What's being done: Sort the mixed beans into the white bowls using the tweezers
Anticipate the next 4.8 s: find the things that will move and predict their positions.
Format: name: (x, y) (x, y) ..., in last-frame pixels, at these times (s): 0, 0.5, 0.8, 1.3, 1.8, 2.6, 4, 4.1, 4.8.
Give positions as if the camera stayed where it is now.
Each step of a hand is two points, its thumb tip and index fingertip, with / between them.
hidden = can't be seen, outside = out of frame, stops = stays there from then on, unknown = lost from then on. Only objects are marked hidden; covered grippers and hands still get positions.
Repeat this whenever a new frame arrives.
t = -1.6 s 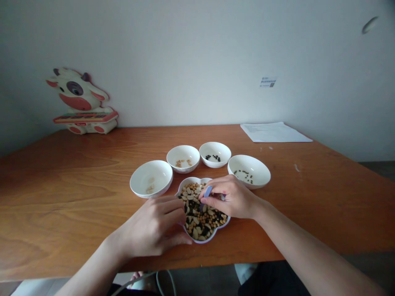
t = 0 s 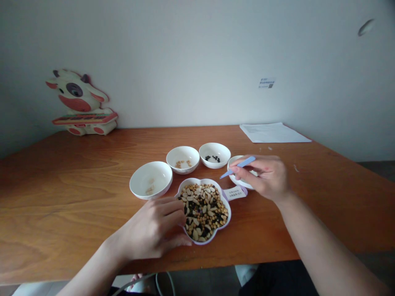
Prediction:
lavender plastic tweezers: (238, 167) (246, 159) (231, 167) (206, 193) (208, 192) (208, 196) (207, 195) (207, 195) (237, 166)
right hand: (233, 168)/(231, 173) (243, 158)/(243, 163) (227, 169)/(225, 171) (200, 196)/(203, 201) (203, 197)/(209, 202) (201, 199)/(205, 206) (200, 199)/(205, 205) (201, 199)/(205, 205) (231, 168)/(235, 178)

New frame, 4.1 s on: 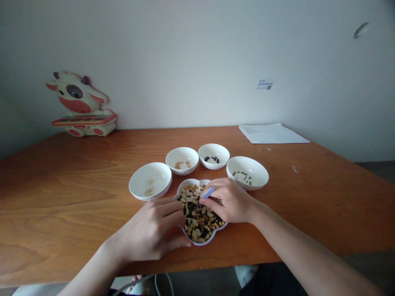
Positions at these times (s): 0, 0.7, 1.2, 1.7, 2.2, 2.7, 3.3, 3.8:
lavender plastic tweezers: (206, 196) (235, 167) (251, 157) (221, 177) (211, 192) (212, 194) (212, 197) (210, 197)
right hand: (199, 200)/(204, 206) (230, 169)/(233, 178) (247, 159)/(257, 170) (215, 180)/(221, 190) (205, 196)/(208, 202) (204, 200)/(205, 202) stops

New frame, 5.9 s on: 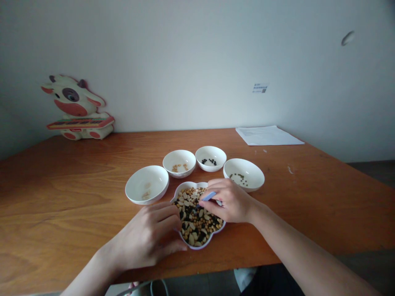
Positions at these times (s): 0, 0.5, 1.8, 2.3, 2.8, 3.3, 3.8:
lavender plastic tweezers: (207, 198) (218, 185) (242, 159) (209, 194) (206, 200) stops
right hand: (200, 203)/(203, 208) (210, 188)/(215, 198) (234, 161)/(242, 173) (202, 198)/(204, 203) (198, 205)/(200, 207) (198, 204)/(200, 207) (199, 202)/(203, 208)

